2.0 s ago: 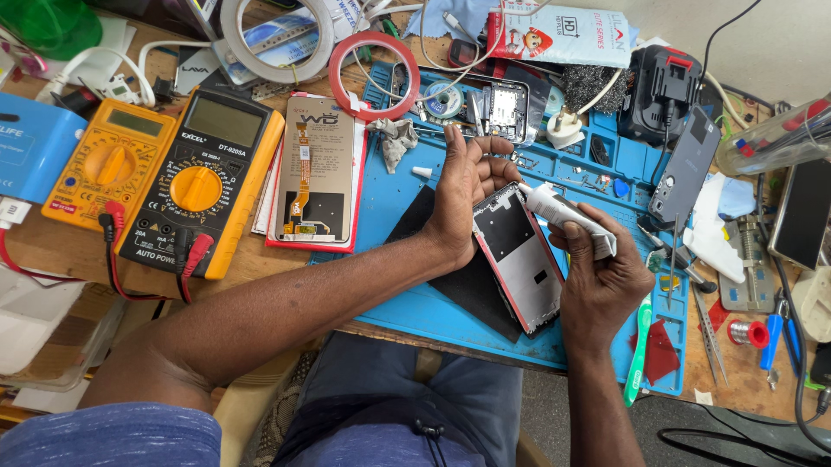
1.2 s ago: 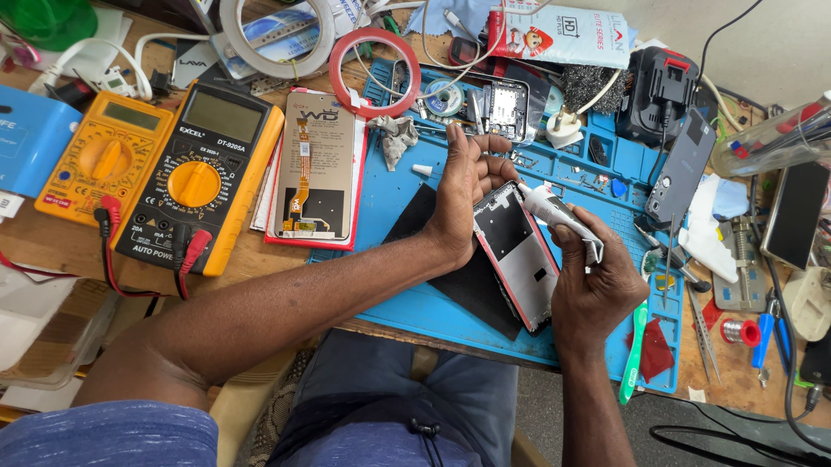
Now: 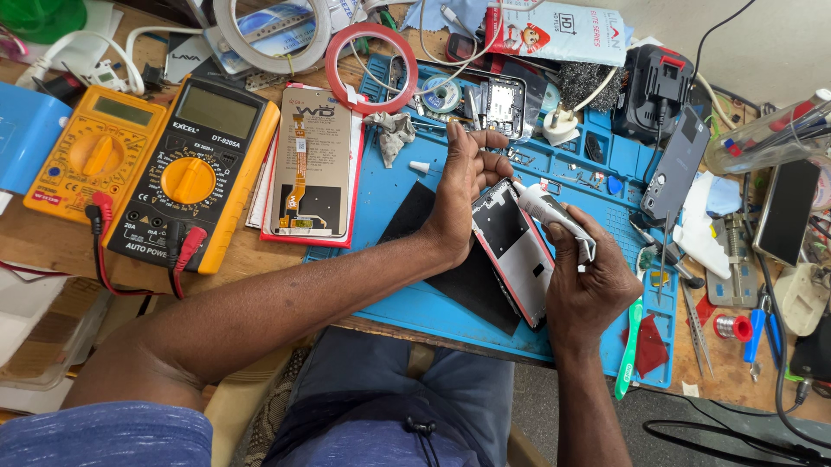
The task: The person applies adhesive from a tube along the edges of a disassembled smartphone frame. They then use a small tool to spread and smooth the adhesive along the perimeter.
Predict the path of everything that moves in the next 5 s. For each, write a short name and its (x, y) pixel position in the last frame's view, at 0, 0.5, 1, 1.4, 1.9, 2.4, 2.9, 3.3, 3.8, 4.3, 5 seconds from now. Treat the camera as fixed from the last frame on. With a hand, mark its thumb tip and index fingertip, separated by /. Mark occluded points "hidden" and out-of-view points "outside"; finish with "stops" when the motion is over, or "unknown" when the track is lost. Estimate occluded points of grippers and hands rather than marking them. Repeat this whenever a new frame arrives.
white adhesive tube: (554, 217) (554, 219) (554, 221) (554, 222) (555, 224) (558, 231) (561, 233) (563, 237) (564, 242) stops
right hand: (554, 225)/(574, 209) (553, 228)/(573, 212) (553, 232)/(573, 215) (554, 232)/(574, 215) (554, 236)/(574, 219) (555, 236)/(576, 220) (558, 239)/(579, 225) (561, 243)/(582, 226) (560, 248)/(582, 232) (559, 251)/(581, 238) (561, 254)/(581, 240)

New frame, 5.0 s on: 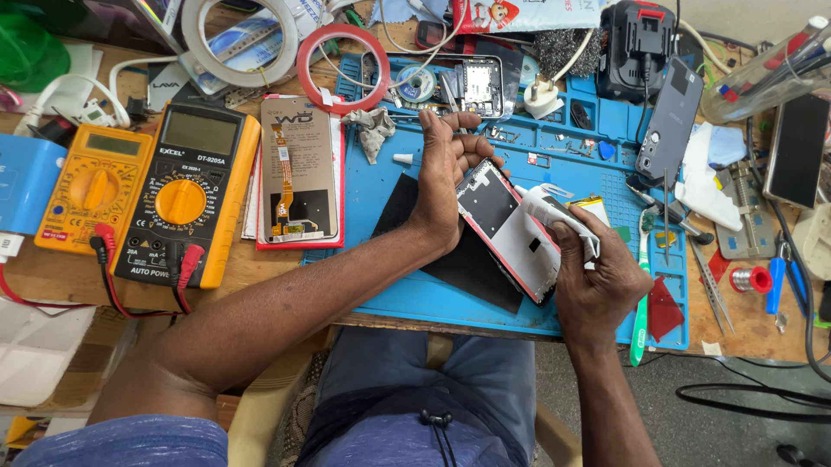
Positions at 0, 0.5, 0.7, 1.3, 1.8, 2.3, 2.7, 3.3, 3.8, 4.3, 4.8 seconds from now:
white adhesive tube: (560, 218) (563, 224) (567, 225) (569, 231) (573, 233) (573, 235) (570, 235) (572, 241) (573, 243) (573, 246) (580, 252)
right hand: (558, 226)/(577, 209) (562, 231)/(581, 215) (565, 231)/(584, 215) (568, 235)/(587, 219) (572, 238)/(592, 223) (570, 241)/(589, 226) (567, 240)/(586, 225) (569, 245)/(588, 230) (569, 249)/(587, 237) (569, 253)/(589, 237) (576, 257)/(597, 241)

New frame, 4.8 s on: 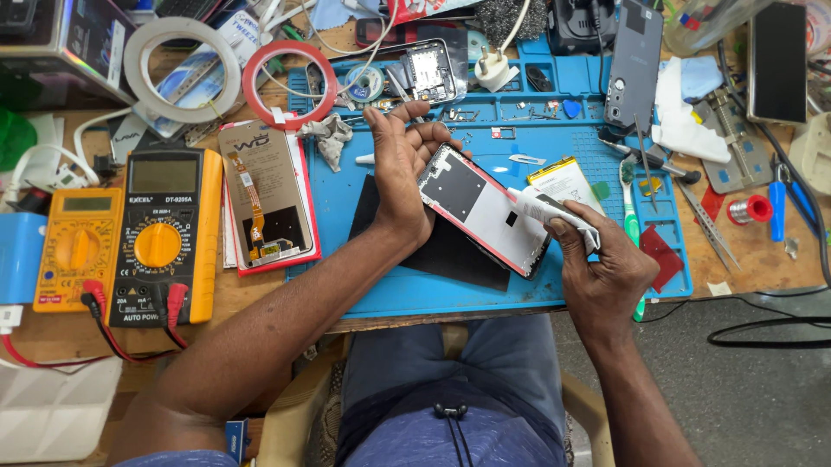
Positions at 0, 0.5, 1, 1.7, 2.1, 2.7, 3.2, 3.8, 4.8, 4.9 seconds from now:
red-edged smartphone frame: (484, 210) (486, 212) (486, 212) (486, 212) (487, 212) (486, 211) (485, 211) (486, 211) (476, 201) (446, 195)
white adhesive tube: (557, 217) (560, 219) (567, 225) (563, 227) (562, 227) (565, 226) (564, 228) (572, 233) (607, 244) (606, 246)
left hand: (367, 113)/(427, 111) (367, 113)/(427, 112) (366, 114)/(428, 111) (368, 115)/(428, 113) (371, 116)/(428, 113) (370, 115)/(428, 113) (371, 114)/(427, 111) (371, 115)/(428, 113) (343, 110)/(411, 100) (302, 111)/(368, 98)
right hand: (554, 223)/(572, 202) (558, 226)/(575, 206) (566, 230)/(582, 211) (561, 231)/(580, 212) (560, 233)/(578, 214) (564, 232)/(579, 214) (564, 233)/(580, 216) (570, 236)/(586, 220) (610, 243)/(614, 229) (604, 244)/(608, 229)

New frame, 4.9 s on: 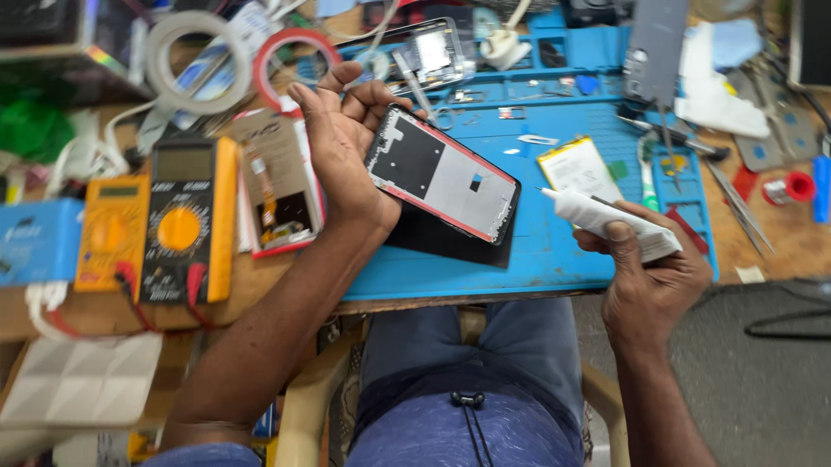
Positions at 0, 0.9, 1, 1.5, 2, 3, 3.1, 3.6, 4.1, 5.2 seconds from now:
red-edged smartphone frame: (443, 174) (381, 202) stops
white adhesive tube: (614, 223) (483, 185) (484, 186) (483, 186) (485, 186) (486, 189) (485, 190) (491, 189) (489, 191) (499, 196)
left hand: (289, 92)/(359, 76) (218, 157)/(284, 127) (219, 158)/(284, 127) (227, 155)/(289, 126) stops
right hand: (612, 221)/(617, 205) (479, 190)/(489, 171) (483, 192)/(492, 169) (481, 191)/(492, 169) (481, 192)/(492, 169) (484, 195)/(495, 173) (482, 195)/(493, 173) (487, 193)/(498, 171) (486, 196)/(498, 175) (495, 199)/(507, 179)

